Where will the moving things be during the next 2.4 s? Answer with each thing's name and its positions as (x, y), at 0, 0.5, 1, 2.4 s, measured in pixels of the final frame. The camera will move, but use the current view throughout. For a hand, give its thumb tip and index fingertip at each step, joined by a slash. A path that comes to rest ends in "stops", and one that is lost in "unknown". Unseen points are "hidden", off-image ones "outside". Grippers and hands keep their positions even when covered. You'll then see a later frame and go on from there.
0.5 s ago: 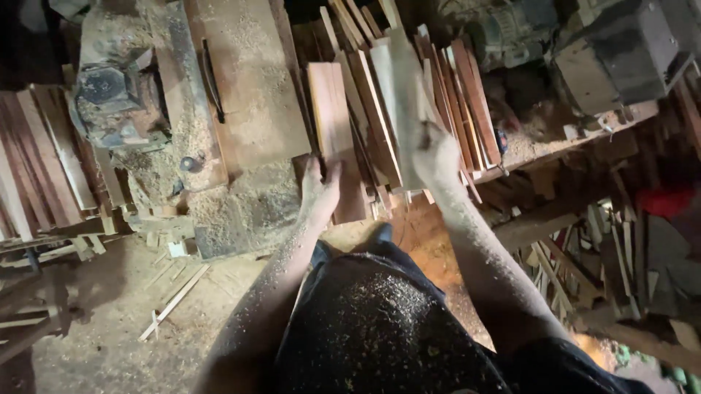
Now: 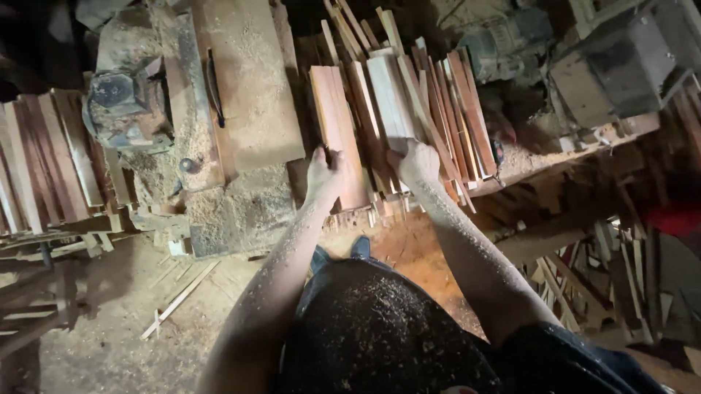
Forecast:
pale short wooden board: (393, 118) (350, 150) (308, 173) (239, 187)
left hand: (343, 152)/(329, 150) (357, 161)/(346, 156) (310, 194)/(304, 166) (248, 228)/(237, 203)
right hand: (394, 154)/(406, 146) (357, 183)/(360, 178) (308, 161)/(312, 154) (222, 184)/(244, 183)

